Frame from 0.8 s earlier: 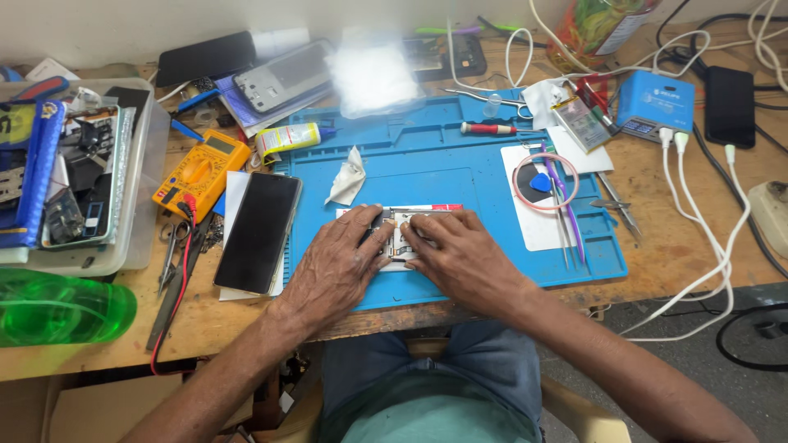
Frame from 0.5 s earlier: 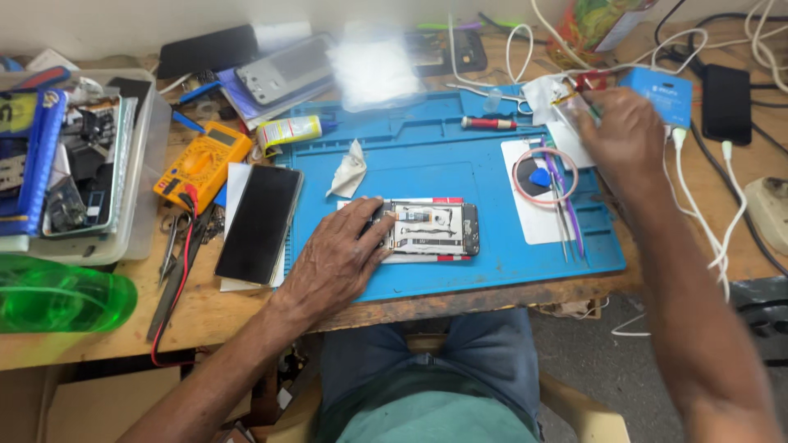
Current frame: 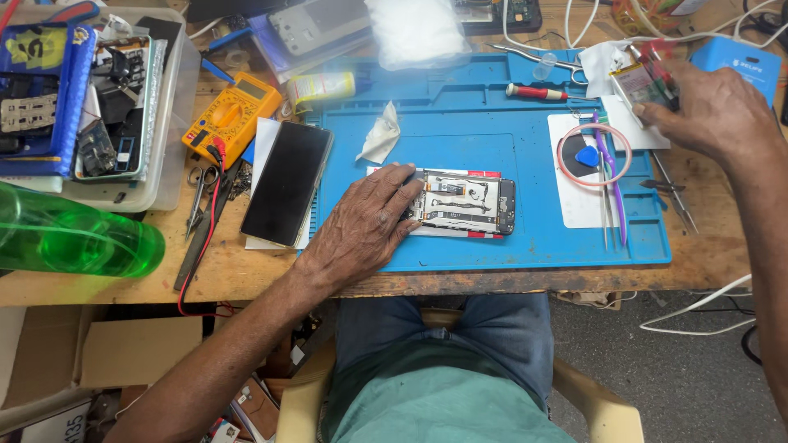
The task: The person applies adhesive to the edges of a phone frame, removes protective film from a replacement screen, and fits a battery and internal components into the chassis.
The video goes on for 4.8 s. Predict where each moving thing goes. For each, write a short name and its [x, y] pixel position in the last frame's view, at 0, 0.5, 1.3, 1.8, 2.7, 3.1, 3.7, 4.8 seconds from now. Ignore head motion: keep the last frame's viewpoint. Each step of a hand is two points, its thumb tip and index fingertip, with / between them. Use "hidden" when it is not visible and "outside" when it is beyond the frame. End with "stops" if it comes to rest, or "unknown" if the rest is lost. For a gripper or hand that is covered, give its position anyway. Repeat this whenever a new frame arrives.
silver phone battery with yellow edges: [640, 89] [689, 59] [557, 202] [570, 187] [472, 197] [452, 206] [455, 204] [431, 203]
red protective film: [659, 70] [668, 70] [531, 137] [475, 154] stops
white square card: [634, 127] [671, 132] [672, 147] stops
left hand: [417, 226]/[418, 182] [421, 222]/[420, 174] [518, 200]/[518, 159] [504, 121]/[518, 86] [408, 222]/[409, 178] [405, 233]/[406, 204] [396, 225]/[426, 200] [420, 257]/[429, 210]
right hand: [649, 115]/[668, 79] [725, 80]/[717, 81] [585, 204]/[581, 182] [595, 192]/[582, 178] [508, 184]/[501, 163] [485, 201]/[487, 179] [496, 192]/[494, 167] [446, 191]/[428, 172]

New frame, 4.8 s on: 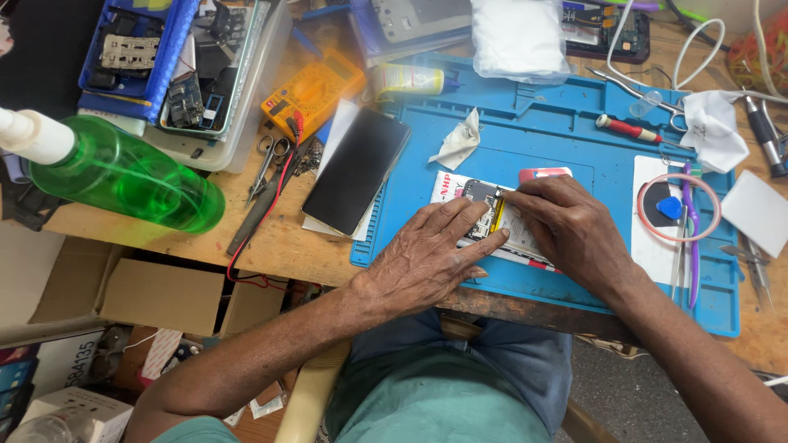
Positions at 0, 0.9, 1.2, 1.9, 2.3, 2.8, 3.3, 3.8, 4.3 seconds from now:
silver phone battery with yellow edges: [517, 228] [527, 235] [527, 236] [528, 238] [524, 231] [519, 234] [526, 230] [525, 233] [534, 237]
left hand: [482, 276]/[503, 231] [480, 275]/[500, 232] [481, 276]/[499, 231] [479, 275]/[499, 231] [477, 261]/[483, 208] [473, 239]/[490, 196] [468, 233]/[489, 199] [474, 242]/[497, 196] [474, 246]/[500, 199]
right hand: [521, 215]/[507, 192] [518, 209]/[503, 190] [519, 211]/[500, 193] [523, 217]/[504, 199] [525, 212]/[509, 190] [524, 220]/[503, 196] [552, 210]/[534, 188] [534, 277]/[544, 214] [564, 267]/[572, 216]

